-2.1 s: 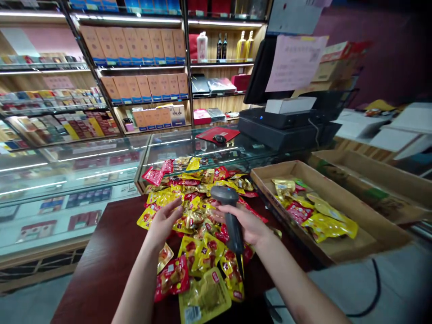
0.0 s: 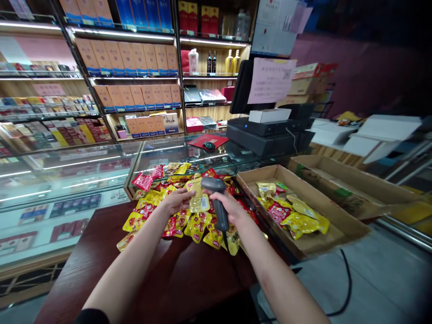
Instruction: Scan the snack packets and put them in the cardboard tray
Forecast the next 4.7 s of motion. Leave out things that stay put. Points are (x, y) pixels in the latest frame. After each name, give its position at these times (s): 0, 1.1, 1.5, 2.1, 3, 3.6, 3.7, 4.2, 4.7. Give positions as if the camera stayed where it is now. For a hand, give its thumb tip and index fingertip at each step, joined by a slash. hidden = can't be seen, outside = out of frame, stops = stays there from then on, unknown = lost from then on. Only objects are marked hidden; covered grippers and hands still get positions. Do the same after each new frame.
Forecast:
handheld barcode scanner: (218, 202) (207, 219) (208, 219) (232, 205) (320, 206) (232, 228) (230, 233) (218, 240) (210, 236)
olive-gold snack packet: (198, 196) (191, 183) (191, 183) (198, 196) hidden hidden hidden hidden hidden
yellow snack packet: (196, 226) (196, 226) (196, 226) (196, 226) (196, 226) (196, 226) (196, 226) (196, 226) (184, 216)
left hand: (196, 192)/(195, 190) (192, 183)/(189, 180) (192, 183)/(190, 180) (192, 182)/(199, 190) (240, 170)/(249, 184) (162, 204)/(177, 206) (162, 209)/(178, 210) (189, 221)/(196, 222) (192, 226)/(190, 222)
right hand: (210, 197)/(206, 193) (196, 216)/(200, 222) (197, 216)/(199, 220) (225, 189)/(220, 187) (311, 197)/(305, 191) (224, 219)/(222, 214) (222, 223)/(220, 219) (210, 227)/(210, 227) (201, 228)/(201, 223)

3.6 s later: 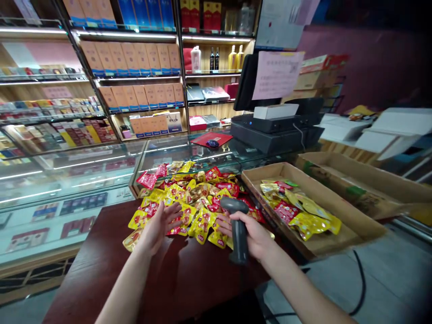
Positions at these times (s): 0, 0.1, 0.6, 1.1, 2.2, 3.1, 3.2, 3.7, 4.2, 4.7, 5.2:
handheld barcode scanner: (238, 227) (236, 232) (223, 239) (215, 235) (207, 216) (209, 214) (210, 212) (256, 202) (352, 197) (259, 237) (236, 239)
yellow snack packet: (201, 224) (201, 224) (201, 224) (188, 215) (197, 173) (197, 171) (197, 171) (223, 193) hidden hidden hidden
yellow snack packet: (219, 236) (219, 236) (219, 236) (219, 236) (219, 236) (219, 236) (219, 236) (219, 236) (219, 236) (219, 236) (210, 225)
left hand: (166, 202)/(181, 204) (167, 207)/(182, 208) (194, 219)/(200, 221) (196, 225)/(194, 220) (202, 173)/(193, 175) unknown
right hand: (229, 218)/(227, 213) (227, 222)/(225, 218) (215, 226)/(214, 226) (206, 227)/(205, 221) (194, 214)/(198, 217) (195, 211)/(199, 215) (198, 209)/(200, 211) (247, 191)/(244, 190) (338, 186)/(334, 183) (248, 227)/(248, 225) (226, 232)/(225, 230)

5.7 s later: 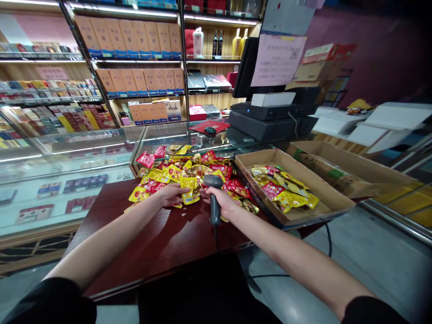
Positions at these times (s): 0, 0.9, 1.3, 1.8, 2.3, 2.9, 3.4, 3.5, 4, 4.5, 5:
handheld barcode scanner: (214, 197) (210, 191) (211, 192) (220, 179) (259, 170) (281, 165) (207, 180) (205, 180) (206, 184) (213, 183) (214, 181)
yellow snack packet: (190, 190) (192, 154) (192, 154) (198, 158) (234, 163) hidden hidden hidden hidden hidden hidden
shiny gold snack packet: hidden hidden hidden hidden hidden hidden hidden hidden (191, 193) (197, 175) (199, 170)
left hand: (192, 190)/(189, 187) (201, 158)/(194, 157) (200, 158)/(195, 157) (203, 161)/(199, 160) (237, 157)/(237, 158) (226, 150)/(225, 153) (177, 173)/(176, 170) (179, 175)/(178, 170) (189, 176)/(191, 178) (200, 181)/(195, 175) (203, 178)/(200, 177)
right hand: (206, 192)/(205, 190) (200, 192)/(203, 193) (200, 191)/(204, 192) (212, 177)/(211, 175) (252, 159)/(250, 157) (274, 157)/(272, 154) (202, 174)/(203, 173) (199, 173)/(201, 173) (202, 177)/(202, 176) (209, 177)/(208, 176) (210, 175)/(210, 175)

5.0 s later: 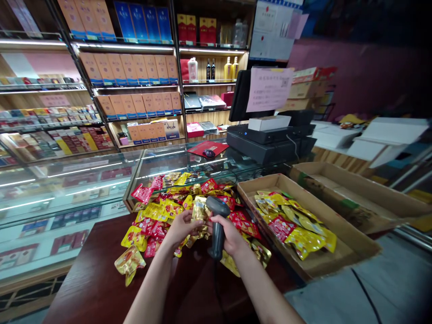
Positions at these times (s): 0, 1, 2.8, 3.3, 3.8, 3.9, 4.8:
handheld barcode scanner: (217, 225) (214, 238) (223, 210) (280, 196) (273, 202) (250, 205) (213, 213)
shiny gold snack packet: (200, 210) (198, 200) (202, 206) (258, 190) hidden hidden hidden
left hand: (204, 222)/(201, 217) (197, 199)/(196, 197) (202, 193)/(201, 194) (243, 169)/(248, 178) (218, 169)/(224, 175) (194, 175)/(202, 179) (182, 204)/(183, 202)
right hand: (212, 218)/(211, 215) (203, 239)/(206, 248) (215, 206)/(213, 202) (271, 187)/(268, 184) (265, 192)/(261, 188) (243, 196)/(239, 192) (206, 206)/(207, 205)

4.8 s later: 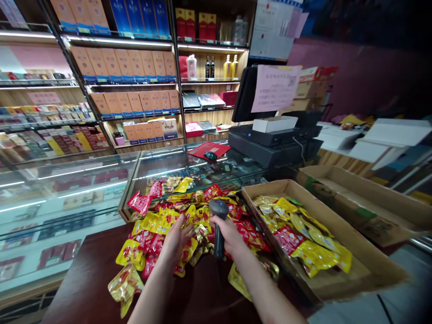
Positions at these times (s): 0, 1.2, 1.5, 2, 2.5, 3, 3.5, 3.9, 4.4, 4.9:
handheld barcode scanner: (219, 225) (234, 235) (228, 235) (227, 237) (222, 251) (223, 252) (244, 232) (330, 234) (322, 236) (244, 242)
yellow snack packet: (190, 217) (210, 224) (204, 219) (206, 205) (206, 199) (206, 199) (215, 204) (294, 207) (287, 211) (287, 211)
left hand: (184, 215)/(185, 212) (211, 222)/(211, 217) (212, 213)/(211, 205) (207, 205)/(203, 206) (207, 196)/(201, 197) (207, 197)/(200, 197) (215, 201)/(211, 201) (290, 206)/(292, 203) (266, 208)/(265, 204) (211, 233)/(210, 228)
right hand: (211, 218)/(212, 216) (223, 231)/(220, 223) (221, 233)/(216, 225) (217, 235)/(214, 230) (211, 250)/(213, 252) (213, 250)/(215, 255) (233, 229)/(232, 222) (315, 223)/(310, 216) (308, 226)/(303, 216) (234, 236)/(231, 228)

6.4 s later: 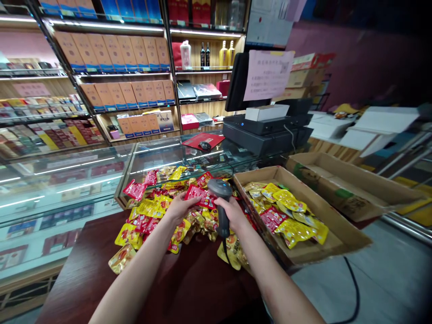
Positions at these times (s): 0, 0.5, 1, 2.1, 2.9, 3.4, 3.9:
handheld barcode scanner: (221, 204) (219, 218) (212, 222) (258, 209) (281, 208) (169, 207) (172, 196)
red snack packet: (199, 197) (197, 188) (199, 183) (237, 202) (297, 214) stops
left hand: (202, 198)/(198, 195) (200, 186)/(197, 185) (203, 184)/(200, 182) (242, 196)/(240, 193) (237, 197)/(232, 190) (162, 215)/(163, 209) (162, 210)/(165, 207)
right hand: (213, 201)/(210, 195) (208, 215)/(207, 214) (203, 222)/(205, 225) (247, 202)/(246, 196) (269, 201)/(268, 195) (171, 219)/(163, 212) (169, 206)/(168, 202)

